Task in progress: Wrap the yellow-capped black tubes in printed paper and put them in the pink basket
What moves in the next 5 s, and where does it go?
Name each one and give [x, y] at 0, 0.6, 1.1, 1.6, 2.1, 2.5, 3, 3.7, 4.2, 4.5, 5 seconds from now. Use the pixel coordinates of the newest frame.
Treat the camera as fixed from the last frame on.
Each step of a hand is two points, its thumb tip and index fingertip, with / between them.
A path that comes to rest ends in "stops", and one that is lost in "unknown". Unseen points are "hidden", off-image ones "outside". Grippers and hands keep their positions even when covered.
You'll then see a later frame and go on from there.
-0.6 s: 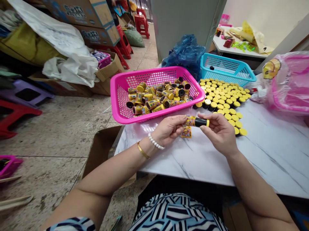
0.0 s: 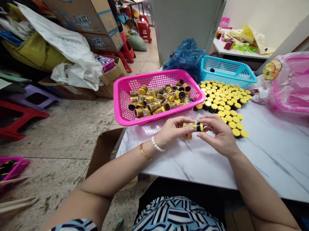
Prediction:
yellow-capped black tube: [196, 127] [194, 128] [193, 130] [191, 127] [193, 125] [191, 127] [192, 127] [189, 134] [191, 133] [190, 131] hidden
yellow printed paper sleeve: [190, 127] [191, 126] [191, 129] [189, 126] [192, 124] [189, 126] [189, 125] [188, 134] [190, 132] [189, 130] hidden
left hand: [196, 129]/[195, 123] [194, 130]/[193, 123] [198, 135]/[196, 134] [195, 130]/[194, 126] [193, 128]/[194, 121] [194, 130]/[195, 125] [194, 125]/[194, 125] [194, 120]/[191, 131] [195, 122]/[193, 134] [193, 119]/[192, 133] [186, 130]/[186, 131]
right hand: [199, 133]/[200, 122] [199, 133]/[200, 126] [198, 131]/[198, 129] [196, 133]/[197, 125] [198, 124]/[199, 122] [194, 133]/[196, 126] [197, 127]/[195, 126] [194, 134]/[194, 131] [195, 134]/[194, 131] [192, 136]/[191, 129] [222, 102]/[225, 91]

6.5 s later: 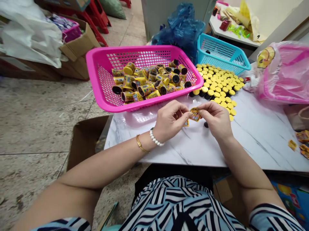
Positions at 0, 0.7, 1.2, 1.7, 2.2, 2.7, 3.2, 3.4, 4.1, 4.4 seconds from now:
yellow-capped black tube: [206, 124] hidden hidden [211, 123] [202, 110] [200, 112] [199, 116] [200, 113] [194, 114] [190, 115]
yellow printed paper sleeve: [195, 115] [200, 116] [197, 116] [189, 110] [189, 110] [189, 110] [190, 113] [192, 110] [190, 112] [187, 115]
left hand: [191, 112]/[188, 114] [196, 116]/[195, 119] [198, 118]/[195, 116] [192, 108]/[188, 111] [191, 108]/[188, 109] [191, 106]/[187, 110] [192, 107]/[188, 113] [189, 104]/[186, 104] [195, 115]/[191, 111] [194, 116]/[193, 111]
right hand: [198, 110]/[198, 109] [204, 109]/[202, 112] [200, 114]/[199, 115] [204, 121]/[205, 116] [203, 116]/[206, 104] [201, 116]/[203, 107] [198, 122]/[201, 112] [200, 119]/[206, 108] [195, 120]/[197, 110] [195, 120]/[196, 113]

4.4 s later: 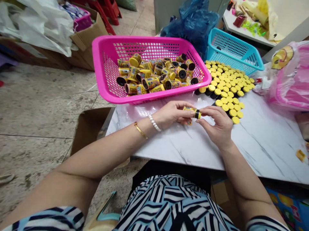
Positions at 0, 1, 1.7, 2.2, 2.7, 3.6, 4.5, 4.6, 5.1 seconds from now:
yellow-capped black tube: [194, 114] [198, 121] [196, 112] [194, 112] [194, 114] [198, 114] [197, 119] [195, 120] [194, 119]
yellow printed paper sleeve: [191, 112] [198, 121] [194, 110] [193, 111] [192, 112] [197, 113] [196, 118] [194, 120] [193, 118]
left hand: [198, 114]/[197, 109] [202, 121]/[198, 116] [201, 114]/[196, 110] [198, 110]/[193, 110] [198, 117]/[196, 111] [202, 114]/[195, 114] [201, 110]/[192, 119] [201, 109]/[194, 121] [200, 107]/[194, 119]
right hand: [199, 119]/[200, 112] [202, 113]/[201, 115] [203, 112]/[200, 105] [196, 120]/[200, 108] [197, 120]/[200, 112] [203, 115]/[203, 113] [201, 121]/[202, 116] stops

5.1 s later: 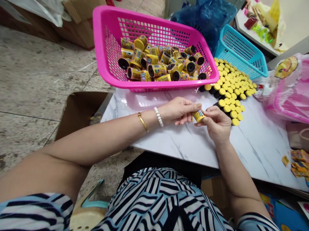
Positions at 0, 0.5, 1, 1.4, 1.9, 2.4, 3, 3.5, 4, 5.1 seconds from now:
yellow-capped black tube: [198, 115] [190, 64] hidden hidden hidden hidden hidden hidden hidden hidden
yellow printed paper sleeve: [198, 114] [191, 65] hidden hidden hidden hidden hidden hidden hidden hidden
yellow-capped black tube: hidden hidden [233, 123] [232, 121] [231, 117] [231, 117] [231, 117] [219, 111] [216, 114] [216, 117]
yellow printed paper sleeve: hidden hidden [188, 112] [204, 115] [212, 124] [211, 119] [200, 122] [195, 112] [200, 111] [203, 113]
left hand: [207, 104]/[198, 116] [198, 73]/[190, 50] [186, 114]/[185, 116] [202, 121]/[202, 118] [206, 126]/[204, 128] [206, 125]/[203, 122] [201, 121]/[195, 123] [195, 110]/[187, 112] [202, 109]/[195, 110] [200, 108]/[194, 104]
right hand: [204, 120]/[206, 114] [243, 106]/[240, 104] [234, 125]/[237, 124] [221, 115]/[222, 122] [221, 115]/[211, 129] [212, 120]/[209, 130] [207, 122]/[201, 124] [219, 116]/[220, 106] [215, 121]/[222, 110] [213, 125]/[222, 115]

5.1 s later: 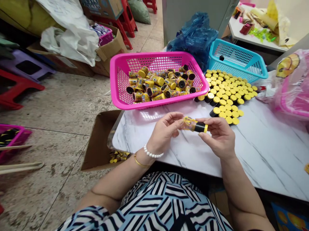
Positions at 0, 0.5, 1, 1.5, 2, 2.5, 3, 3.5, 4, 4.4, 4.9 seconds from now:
yellow-capped black tube: [199, 127] [188, 128] [188, 127] [186, 127] [184, 132] [190, 130] [190, 128] [189, 126] [154, 82] hidden hidden
yellow printed paper sleeve: [189, 124] [186, 127] [186, 126] [184, 126] [184, 131] [189, 129] [189, 127] [189, 126] [155, 82] hidden hidden
yellow printed paper sleeve: hidden hidden hidden hidden hidden hidden hidden hidden hidden [186, 122] [196, 122]
left hand: [185, 120]/[183, 116] [194, 132]/[194, 123] [190, 131]/[190, 122] [189, 133]/[189, 126] [186, 123]/[184, 129] [190, 122]/[190, 129] [195, 129]/[194, 127] [193, 129]/[190, 122] [162, 95]/[144, 70] [183, 123]/[184, 125] [188, 125]/[188, 124]
right hand: [200, 134]/[206, 124] [194, 132]/[194, 125] [191, 132]/[193, 124] [188, 131]/[191, 125] [188, 137]/[187, 127] [190, 137]/[190, 128] [193, 133]/[194, 126] [189, 133]/[194, 126] [210, 118]/[211, 116] [198, 123]/[198, 122] [199, 120]/[199, 126]

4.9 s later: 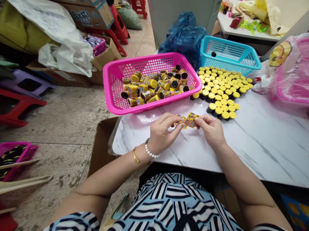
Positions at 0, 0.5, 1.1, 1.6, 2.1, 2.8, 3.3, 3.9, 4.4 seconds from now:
yellow printed paper sleeve: [192, 120] [192, 123] [186, 125] [182, 124] [183, 126] [191, 110] [187, 105] [188, 105] [190, 107]
yellow-capped black tube: hidden hidden hidden hidden hidden hidden [208, 106] [200, 106] [201, 108]
left hand: [183, 124]/[184, 123] [188, 123]/[188, 121] [184, 127]/[184, 125] [179, 126]/[178, 123] [181, 126]/[179, 128] [195, 113]/[194, 113] [186, 105]/[185, 109] [187, 104]/[185, 107] [189, 105]/[189, 110]
right hand: [194, 118]/[195, 123] [196, 119]/[196, 124] [189, 125]/[188, 126] [188, 125]/[186, 126] [187, 126]/[184, 127] [196, 112]/[195, 116] [211, 107]/[207, 106] [203, 106]/[202, 101] [200, 113]/[202, 106]

